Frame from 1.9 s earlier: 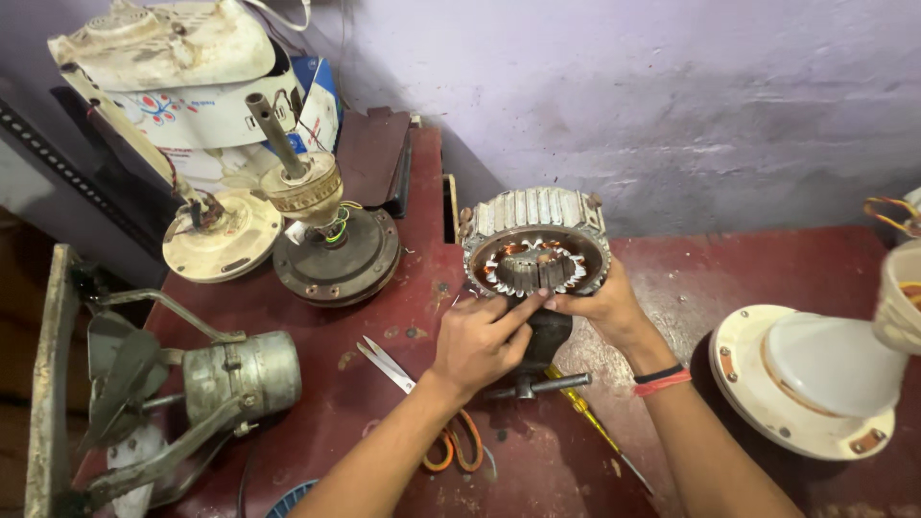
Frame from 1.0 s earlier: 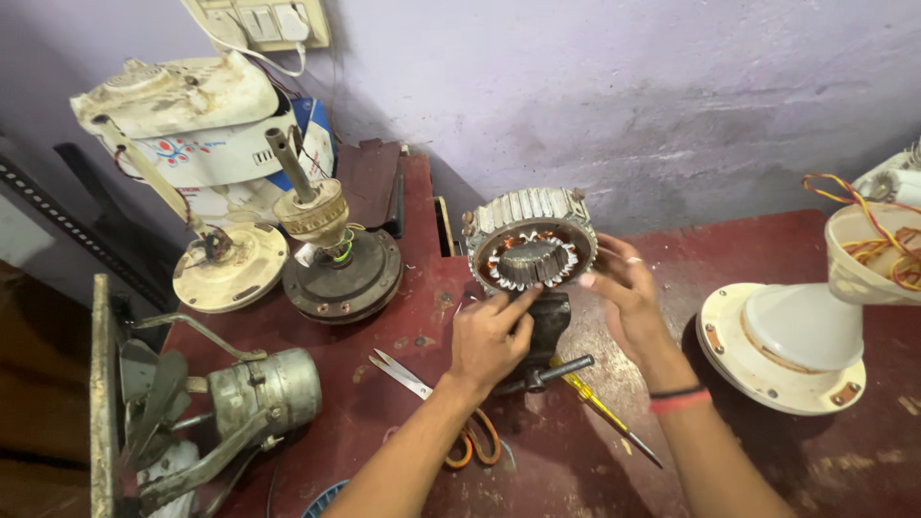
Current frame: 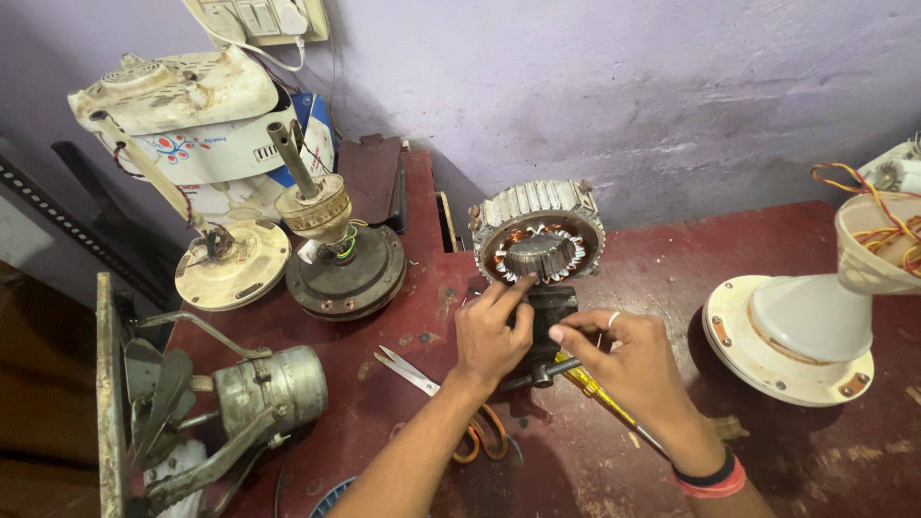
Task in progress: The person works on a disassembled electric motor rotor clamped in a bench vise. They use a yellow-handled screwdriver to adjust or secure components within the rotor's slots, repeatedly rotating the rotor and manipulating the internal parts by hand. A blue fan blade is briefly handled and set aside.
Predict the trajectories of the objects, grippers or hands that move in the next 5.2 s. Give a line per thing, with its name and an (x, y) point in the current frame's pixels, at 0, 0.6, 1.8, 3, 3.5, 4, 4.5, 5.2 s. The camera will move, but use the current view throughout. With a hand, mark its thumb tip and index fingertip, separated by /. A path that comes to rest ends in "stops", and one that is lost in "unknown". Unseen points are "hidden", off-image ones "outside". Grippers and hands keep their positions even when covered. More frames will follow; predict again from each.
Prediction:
thin copper winding wire: (554, 329) (574, 335) (582, 300) (574, 257) (556, 255) (555, 252) (550, 283) (554, 279)
left hand: (521, 302)/(534, 276) (549, 317)/(560, 284) (567, 304)/(560, 285) (488, 197)/(521, 208) (496, 199)/(527, 221) (496, 209)/(516, 219) stops
right hand: (562, 333)/(565, 325) (578, 341)/(581, 332) (591, 304)/(590, 297) (572, 258)/(581, 271) (556, 256)/(562, 268) (558, 260)/(565, 261) (554, 289)/(557, 282) (554, 281)/(559, 280)

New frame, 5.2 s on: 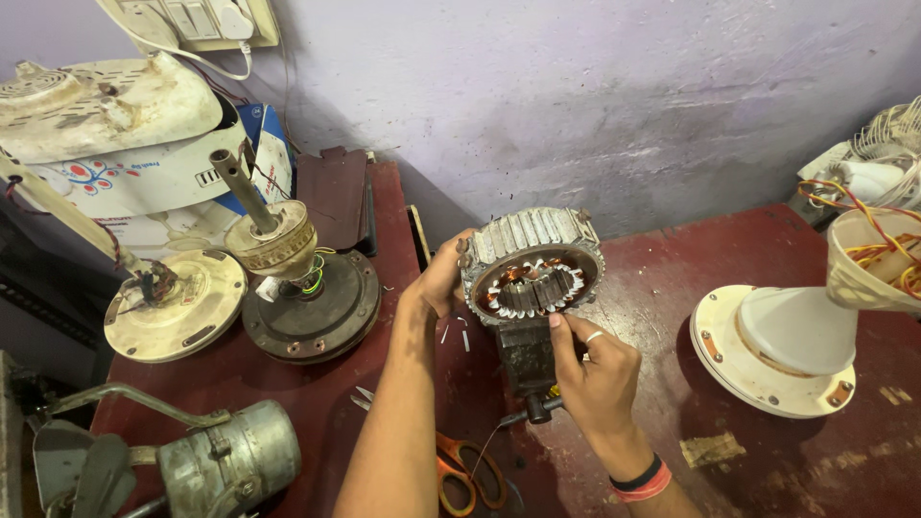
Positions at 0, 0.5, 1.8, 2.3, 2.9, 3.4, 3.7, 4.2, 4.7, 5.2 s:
thin copper winding wire: (555, 314) (565, 318) (580, 341) (547, 304) (554, 311) (555, 310) (556, 314) (568, 317) (579, 338) (587, 343)
left hand: (477, 232)/(502, 240) (478, 223)/(497, 224) (468, 232)/(500, 234) (462, 231)/(491, 236) (432, 383)/(430, 362) outside (479, 459)/(458, 472) (583, 332)/(561, 330) (636, 407)/(584, 404) (628, 461)/(609, 471)
right hand: (557, 317)/(559, 313) (571, 320)/(570, 339) (587, 347)/(584, 365) (552, 306)/(566, 228) (561, 314)/(559, 252) (560, 312)/(558, 253) (560, 316)/(560, 253) (567, 312)/(565, 254) (566, 303)/(562, 252) (568, 303)/(562, 252)

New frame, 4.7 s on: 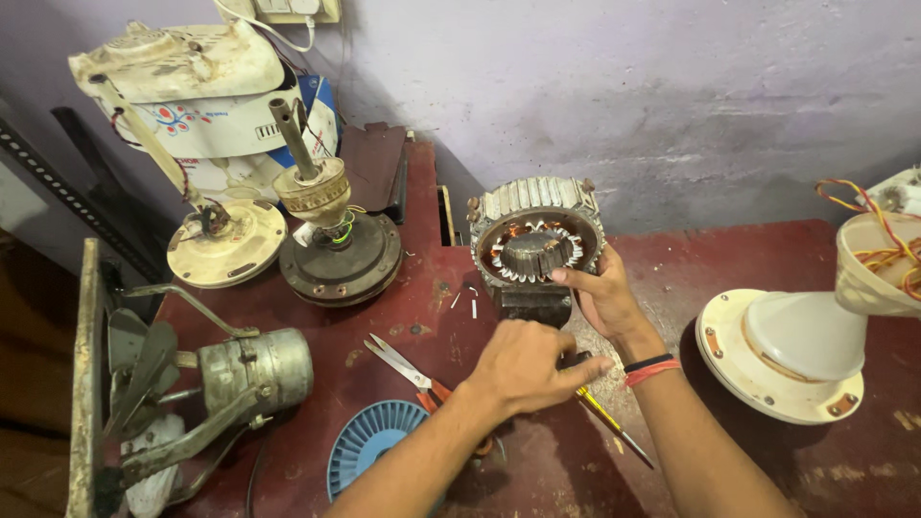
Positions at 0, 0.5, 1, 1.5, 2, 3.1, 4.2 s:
thin copper winding wire: (564, 305) (573, 313) (560, 312) (560, 279) (567, 294) (550, 291) (566, 309)
left hand: (603, 368)/(560, 365) (594, 423)/(578, 434) (551, 493)/(533, 489) (562, 291)/(556, 278) (539, 308)/(554, 270) (552, 316)/(549, 307) (549, 311)/(566, 277)
right hand: (558, 274)/(562, 229) (559, 274)/(562, 228) (558, 278)/(562, 230) (561, 278)/(564, 228) (575, 303)/(588, 294) (551, 282)/(558, 236) (569, 319)/(576, 316)

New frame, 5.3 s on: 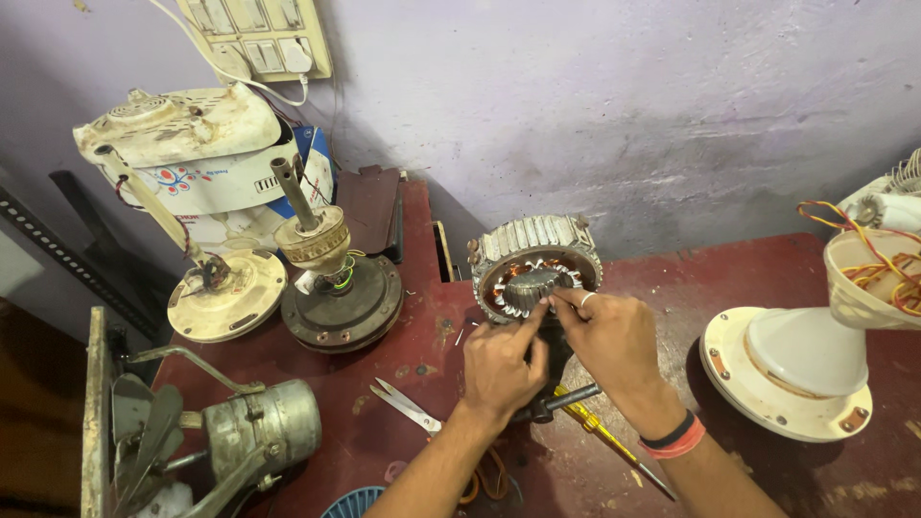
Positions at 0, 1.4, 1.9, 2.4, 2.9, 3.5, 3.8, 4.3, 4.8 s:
thin copper winding wire: (550, 295) (557, 321) (557, 315) (557, 313) (550, 316) (555, 319) (557, 321) (555, 313) (556, 299)
left hand: (537, 337)/(546, 297) (551, 330)/(538, 275) (553, 318)/(537, 277) (553, 321)/(540, 277) (545, 319)/(533, 297) (557, 325)/(541, 340) (567, 340)/(547, 347) (556, 324)/(542, 325) (551, 299)/(538, 312)
right hand: (557, 299)/(558, 288) (563, 326)/(571, 319) (563, 318)/(563, 323) (563, 318)/(607, 246) (558, 317)/(558, 268) (561, 317)/(555, 260) (560, 314)/(554, 264) (562, 312)/(564, 268) (566, 309)/(562, 264)

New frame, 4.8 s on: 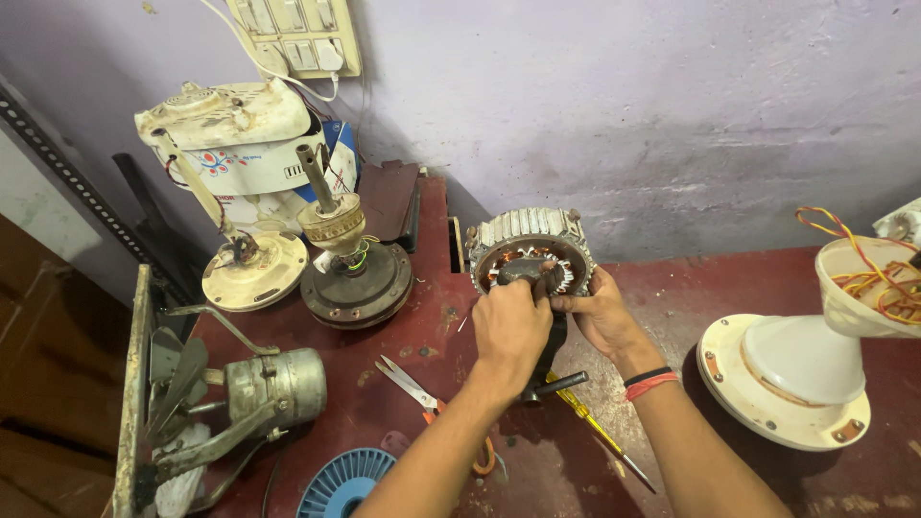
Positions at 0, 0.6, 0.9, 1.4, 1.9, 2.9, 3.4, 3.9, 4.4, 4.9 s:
thin copper winding wire: (547, 292) (546, 284) (545, 288) (533, 303) (528, 297) (533, 313) (551, 315) (567, 318) (565, 319) (559, 324)
left hand: (540, 290)/(527, 303) (545, 280)/(529, 293) (543, 294)/(527, 301) (531, 313)/(521, 321) (534, 304)/(517, 309) (530, 324)/(512, 325) (546, 324)/(542, 320) (564, 327)/(560, 321) stops
right hand: (556, 303)/(557, 261) (553, 298)/(552, 252) (554, 297)/(552, 257) (551, 299)/(547, 260) (608, 253)/(578, 247) (550, 256)/(532, 241) (557, 242)/(547, 240) (558, 243)/(550, 250) (559, 230)/(548, 245) (588, 282)/(573, 239)

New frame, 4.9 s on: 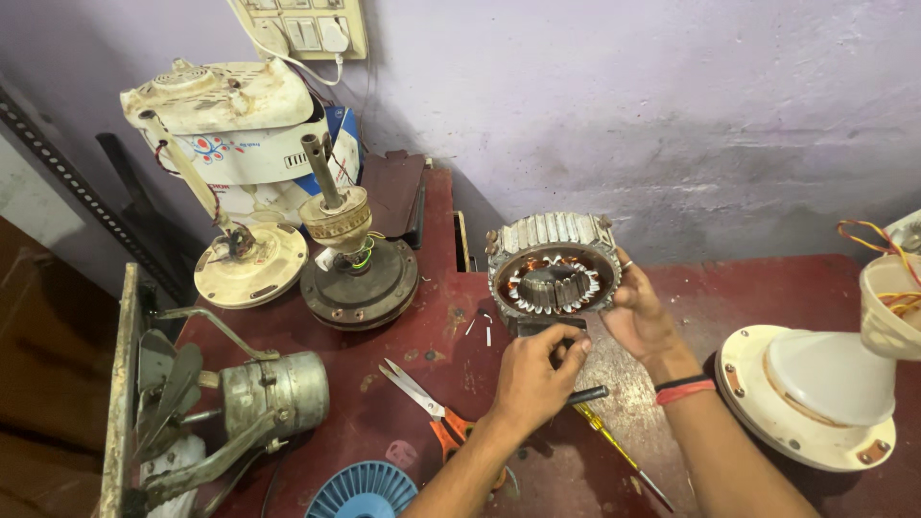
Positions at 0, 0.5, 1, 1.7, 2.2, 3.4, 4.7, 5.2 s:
thin copper winding wire: (583, 335) (584, 336) (591, 351) (581, 335) (568, 313) (567, 314) (592, 326) (593, 405)
left hand: (587, 343)/(582, 340) (585, 345)/(582, 343) (592, 358)/(589, 358) (582, 350)/(577, 335) (559, 323)/(562, 312) (558, 323)/(564, 311) (602, 337)/(583, 339) (598, 420)/(594, 411)
right hand: (615, 291)/(595, 244) (570, 310)/(575, 263) (575, 311)/(582, 256) (576, 306)/(581, 259) stops

